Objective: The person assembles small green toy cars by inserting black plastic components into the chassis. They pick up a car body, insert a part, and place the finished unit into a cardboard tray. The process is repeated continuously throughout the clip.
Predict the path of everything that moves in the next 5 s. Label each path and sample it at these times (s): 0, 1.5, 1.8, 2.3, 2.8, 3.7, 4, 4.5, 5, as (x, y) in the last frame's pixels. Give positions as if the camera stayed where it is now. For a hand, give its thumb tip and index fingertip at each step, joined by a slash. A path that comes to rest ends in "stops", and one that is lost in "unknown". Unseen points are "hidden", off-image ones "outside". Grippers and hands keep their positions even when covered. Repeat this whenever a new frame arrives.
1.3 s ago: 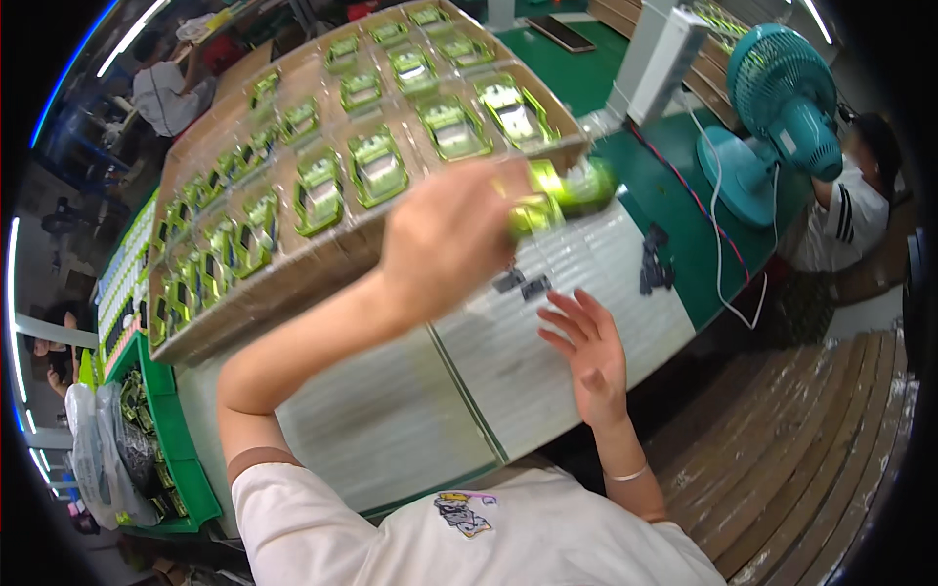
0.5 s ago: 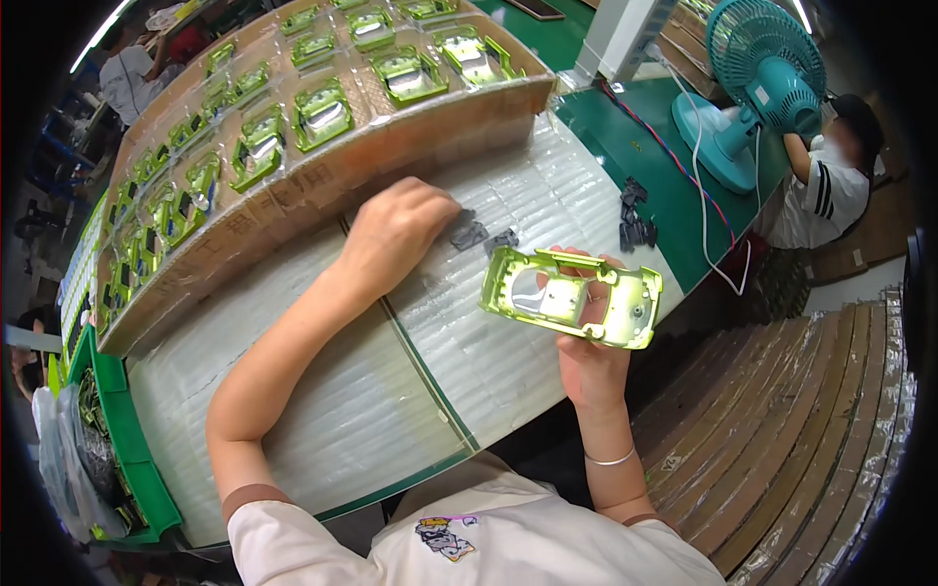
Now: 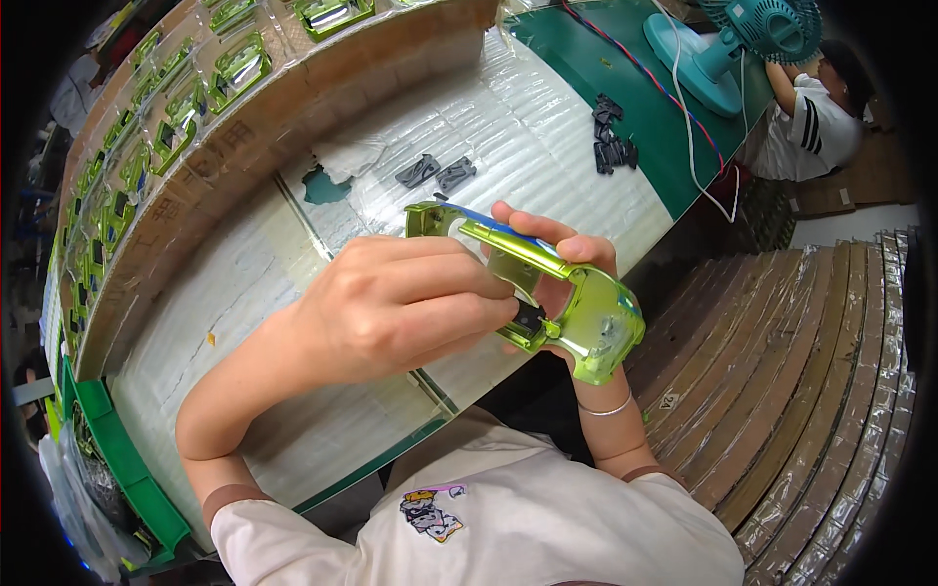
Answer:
green toy car body: (535, 286) (535, 295) (534, 325) (559, 318) (564, 338) (566, 333) (553, 297) (554, 229) (539, 254)
black plastic insert: (418, 171) (418, 171) (418, 171) (418, 171) (418, 171) (418, 171) (418, 171) (418, 171) (477, 258)
left hand: (467, 324)/(497, 306) (497, 329)/(500, 223) (508, 308)/(505, 243) (510, 362)/(527, 273) (518, 374)/(536, 298) (515, 371)/(541, 291) (506, 332)/(515, 257) (435, 179)/(415, 161) (416, 175)/(429, 170)
right hand: (517, 351)/(556, 247) (567, 239)/(530, 182) (524, 315)/(530, 280) (529, 294)/(565, 264) (509, 320)/(563, 288) (546, 305)/(574, 288) (539, 281)/(553, 207) (573, 269)/(583, 168) (520, 333)/(561, 179)

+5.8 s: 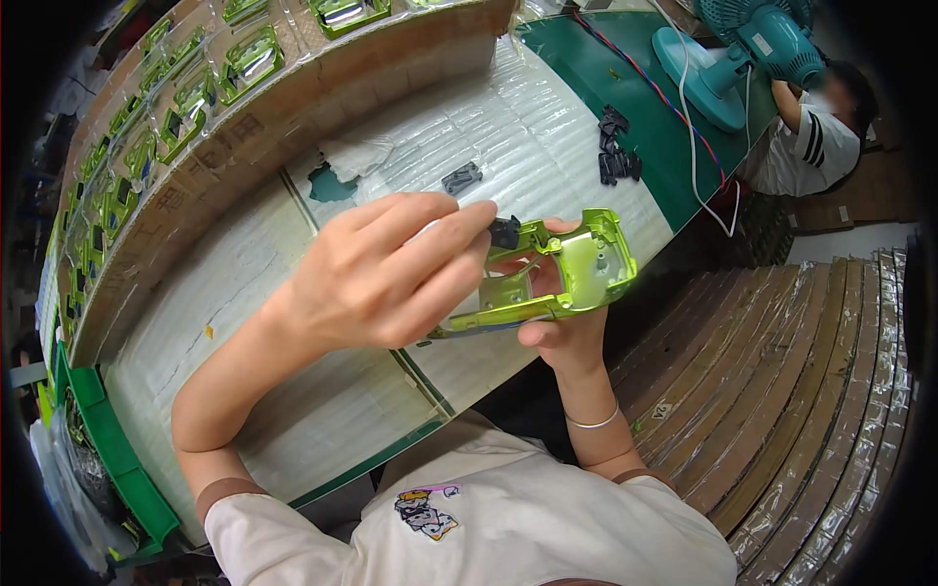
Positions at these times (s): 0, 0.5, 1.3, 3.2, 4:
green toy car body: (528, 278) (508, 273) (525, 318) (442, 221) (403, 263)
black plastic insert: (503, 231) (488, 205) (435, 171) stops
left hand: (449, 272)/(474, 234) (450, 227)/(459, 210) (553, 204)/(572, 183) (472, 218)/(467, 184) (446, 228)/(436, 215)
right hand: (520, 343)/(539, 215) (503, 328)/(528, 220) (516, 403)/(521, 267) (449, 318)/(502, 205) (466, 381)/(481, 265)

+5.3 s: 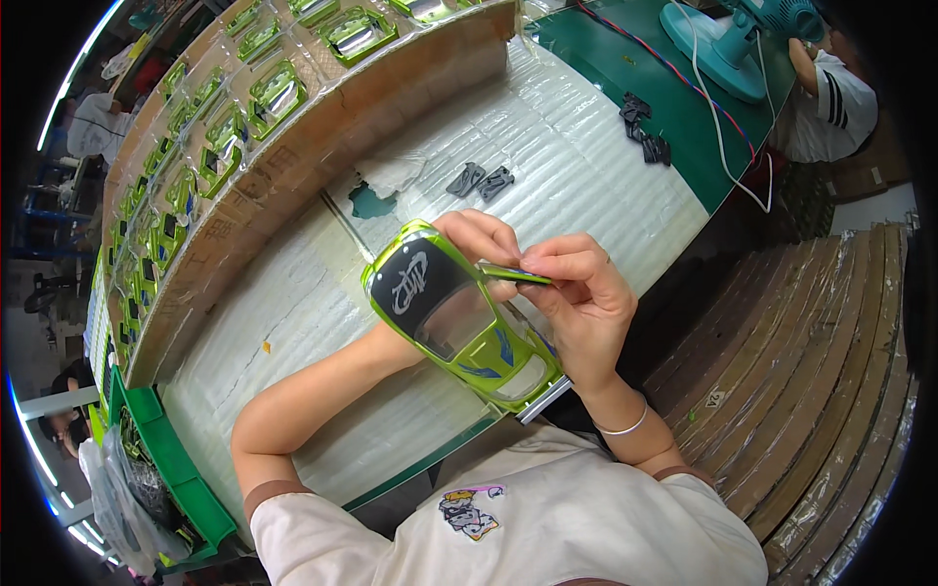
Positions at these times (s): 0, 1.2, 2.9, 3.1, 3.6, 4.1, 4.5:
green toy car body: (462, 319) (471, 324) (557, 297) (557, 312) (558, 320) (571, 282) (458, 233)
black plastic insert: hidden hidden (543, 334) (534, 346) (528, 347) (555, 313) hidden
left hand: (515, 294)/(502, 265) (514, 286)/(517, 262) (502, 269)/(500, 244) (510, 281)/(500, 258) (511, 280)/(503, 262) (520, 321)/(528, 210) (480, 346)/(508, 207)
right hand: (512, 289)/(527, 264) (511, 284)/(535, 259) (522, 370)/(542, 222) (508, 380)/(544, 246) (496, 364)/(546, 261) (532, 359)/(570, 206) (496, 373)/(568, 184)

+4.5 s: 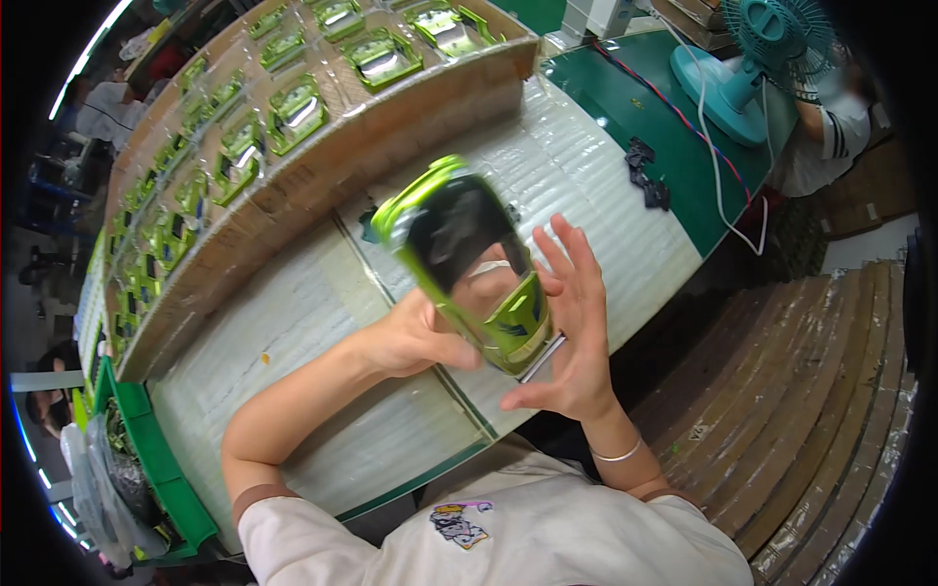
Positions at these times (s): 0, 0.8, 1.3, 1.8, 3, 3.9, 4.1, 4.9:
green toy car body: (469, 268) (463, 300) (482, 332) (462, 359) (454, 368) stops
left hand: (483, 375)/(516, 247) (475, 390)/(497, 259) (361, 286)/(402, 233) (454, 317)/(455, 304) (446, 318)/(447, 307) (440, 316)/(433, 309) stops
right hand: (494, 401)/(574, 230) (503, 370)/(594, 273) (531, 381)/(575, 280) (518, 389)/(528, 327) (480, 313)/(480, 304) (476, 318)/(484, 308) (477, 317)/(485, 308) (484, 313)/(478, 305)

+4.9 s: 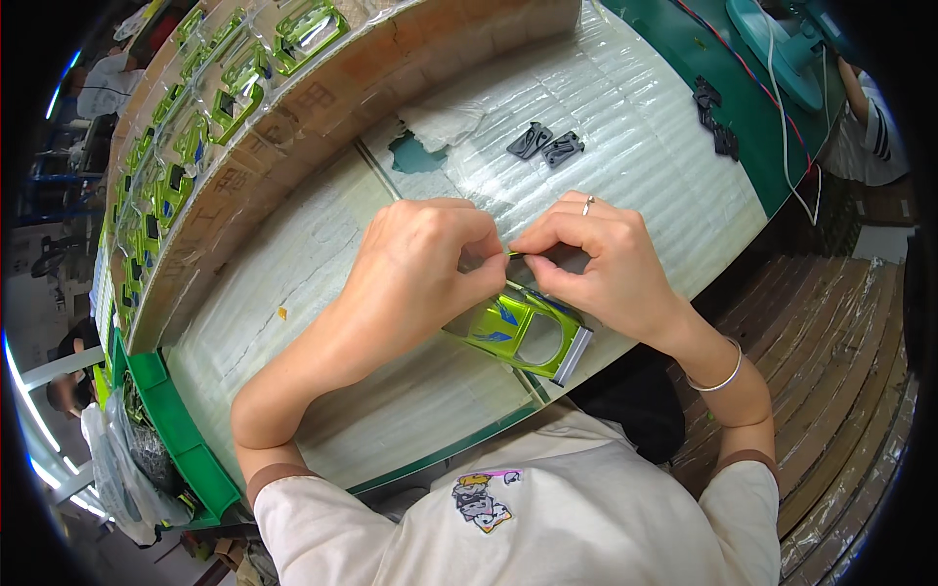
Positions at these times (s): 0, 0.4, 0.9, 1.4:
green toy car body: (506, 322) (506, 321) (496, 317) (495, 290)
left hand: (489, 258)/(477, 252) (490, 259)/(478, 253) (471, 353)/(495, 213) (477, 323)/(479, 204)
right hand: (539, 257)/(532, 247) (537, 257)/(534, 248) (548, 237)/(526, 206) (532, 353)/(529, 237)

